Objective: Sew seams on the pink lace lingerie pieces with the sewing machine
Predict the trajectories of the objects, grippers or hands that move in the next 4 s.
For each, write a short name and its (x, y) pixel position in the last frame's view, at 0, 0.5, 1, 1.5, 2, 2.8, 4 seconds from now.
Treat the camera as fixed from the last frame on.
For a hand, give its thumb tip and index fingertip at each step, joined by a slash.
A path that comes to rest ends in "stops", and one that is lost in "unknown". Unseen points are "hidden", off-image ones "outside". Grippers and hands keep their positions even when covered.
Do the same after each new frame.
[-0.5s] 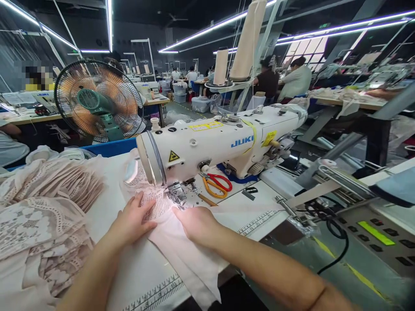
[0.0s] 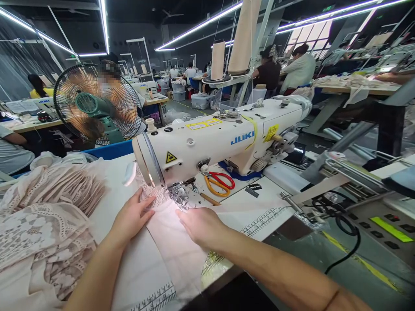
pink lace lingerie piece: (162, 209) (161, 206) (154, 202) (153, 198) (151, 194) (147, 189) (129, 194)
left hand: (150, 209)/(153, 198) (150, 205)/(152, 196) (176, 222)/(177, 218) (171, 230)/(176, 220) (176, 230)/(179, 227) (168, 218)/(171, 209) (119, 195)/(122, 194)
right hand: (189, 226)/(180, 218) (191, 227)/(188, 228) (192, 230)/(192, 233) (210, 239)/(201, 239) (200, 232)/(185, 223) unknown

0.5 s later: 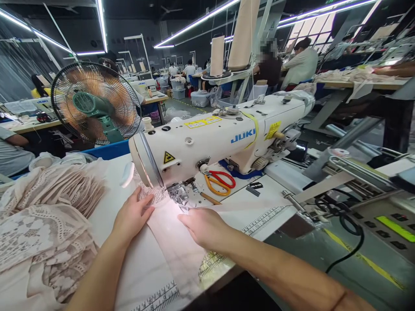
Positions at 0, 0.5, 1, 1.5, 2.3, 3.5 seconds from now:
pink lace lingerie piece: (161, 206) (153, 202) (152, 198) (151, 194) (146, 188) (128, 195)
left hand: (150, 205)/(151, 196) (176, 223)/(177, 218) (171, 231)/(176, 220) (176, 230)/(179, 227) (168, 218)/(171, 209) (118, 196)/(121, 194)
right hand: (192, 227)/(188, 227) (192, 230)/(193, 233) (210, 239)/(202, 239) (201, 232)/(185, 222) unknown

